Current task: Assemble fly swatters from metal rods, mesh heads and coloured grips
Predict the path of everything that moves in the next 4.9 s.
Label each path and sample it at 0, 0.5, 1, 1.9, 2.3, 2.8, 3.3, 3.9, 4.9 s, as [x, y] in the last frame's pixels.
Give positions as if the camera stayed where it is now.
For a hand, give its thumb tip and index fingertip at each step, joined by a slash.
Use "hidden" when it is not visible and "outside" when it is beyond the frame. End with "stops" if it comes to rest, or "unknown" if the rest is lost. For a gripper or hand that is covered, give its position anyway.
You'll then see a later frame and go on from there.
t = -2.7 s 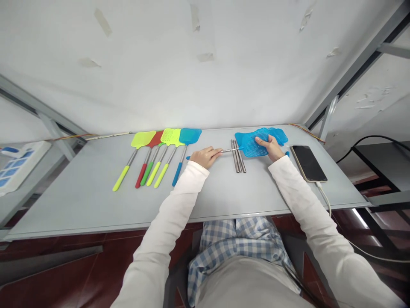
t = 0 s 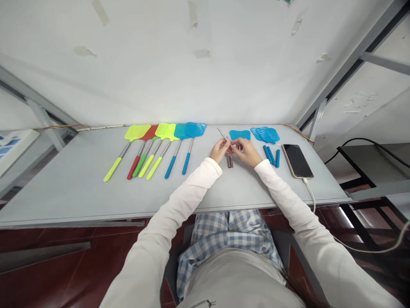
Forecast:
metal rod: [226, 139] [220, 141] [217, 142] [219, 139] [214, 136] [225, 126] [217, 143] [221, 144] [220, 141]
blue grip: [266, 154] [256, 152] [246, 150] [239, 143] [235, 142] [212, 141] [192, 143] stops
blue mesh swatter head: [240, 136] [240, 136] [240, 136] [240, 136] [240, 136] [240, 138] [248, 129] [253, 126] [253, 133]
left hand: [235, 139]/[233, 143] [216, 137]/[219, 139] [214, 140]/[216, 141] [222, 138]/[224, 138] [224, 134]/[225, 137] [220, 134]/[221, 137] [213, 143]/[214, 140] [215, 145]/[216, 142] [217, 143]/[219, 139]
right hand: [232, 146]/[232, 145] [254, 147]/[252, 145] [245, 152]/[245, 149] [241, 142]/[237, 141] [237, 141]/[233, 138] [235, 149]/[243, 138] [250, 134]/[250, 137] [243, 134]/[246, 135] [238, 139]/[241, 140]

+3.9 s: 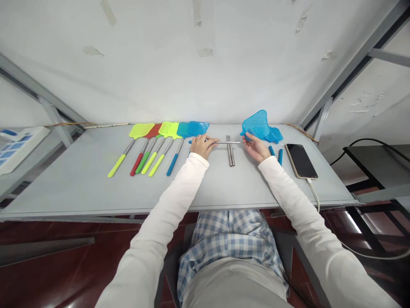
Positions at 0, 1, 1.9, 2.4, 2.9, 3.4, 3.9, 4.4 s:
metal rod: [223, 142] [222, 139] [216, 138] [219, 139] [201, 143] [203, 145] stops
metal rod: [232, 151] [232, 151] [232, 151] [232, 151] [232, 151] [233, 152] [235, 148] [229, 143]
blue grip: [197, 143] [194, 143] [189, 142] [198, 150] [200, 159] stops
blue mesh swatter head: [256, 124] [255, 132] [248, 133] [243, 122] [202, 124] [206, 128] stops
left hand: [217, 143]/[218, 140] [218, 142]/[220, 138] [214, 140]/[216, 137] [211, 148]/[213, 141] [207, 158]/[207, 148] [223, 166]/[223, 156] [221, 151]/[225, 147] [235, 140]/[234, 143]
right hand: [245, 132]/[248, 134] [240, 137]/[243, 139] [252, 129]/[252, 132] [262, 122]/[257, 120] [240, 142]/[240, 140] [234, 152]/[236, 145] [238, 154]/[237, 144] [234, 147]/[231, 139]

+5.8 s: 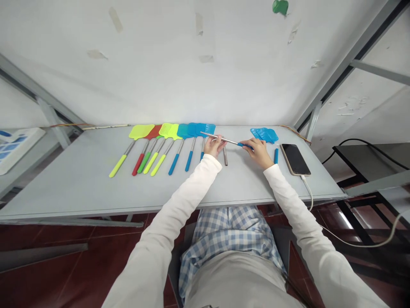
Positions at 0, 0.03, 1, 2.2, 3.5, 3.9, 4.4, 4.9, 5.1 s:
blue grip: [246, 145] [245, 145] hidden [198, 146] [201, 149] [201, 149] stops
blue mesh swatter head: [262, 134] [262, 134] [260, 133] [248, 121] [250, 123] [252, 121] [250, 123] [245, 124] [248, 130]
right hand: [243, 145]/[239, 143] [242, 145]/[238, 143] [258, 140]/[266, 137] [246, 129]/[250, 130] [246, 132]/[250, 135] [248, 130]/[254, 132] [245, 131]/[250, 134] [246, 130]/[244, 131] [251, 127]/[250, 128]

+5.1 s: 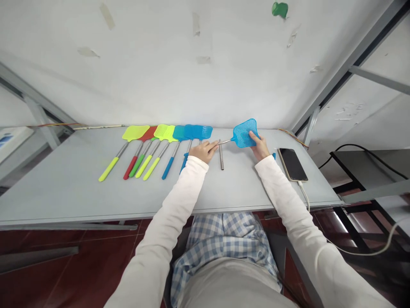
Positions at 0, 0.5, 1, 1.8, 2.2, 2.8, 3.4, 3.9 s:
metal rod: [220, 144] [220, 146] [200, 136] [210, 148] stops
metal rod: [221, 155] [221, 155] [221, 155] [237, 144] [220, 145] [230, 162] [214, 144] [213, 146]
blue grip: [193, 152] [192, 159] [196, 155] [210, 162] [210, 163] stops
blue grip: [274, 157] [274, 157] [274, 157] [274, 157] [274, 157] [274, 157] [258, 155] [239, 152]
blue mesh swatter head: [245, 133] [244, 136] [210, 109] [212, 133] stops
left hand: [216, 146]/[216, 141] [217, 149]/[218, 143] [199, 147]/[202, 140] [212, 159]/[211, 145] [218, 146]/[220, 147] [234, 160]/[228, 157] [215, 141]/[214, 143] [208, 142]/[206, 142]
right hand: [249, 131]/[248, 132] [246, 135]/[247, 135] [229, 142]/[229, 143] [236, 149]/[238, 144] [224, 156]/[222, 144] [254, 152]/[251, 149] [255, 158]/[262, 152] [247, 154]/[242, 152]

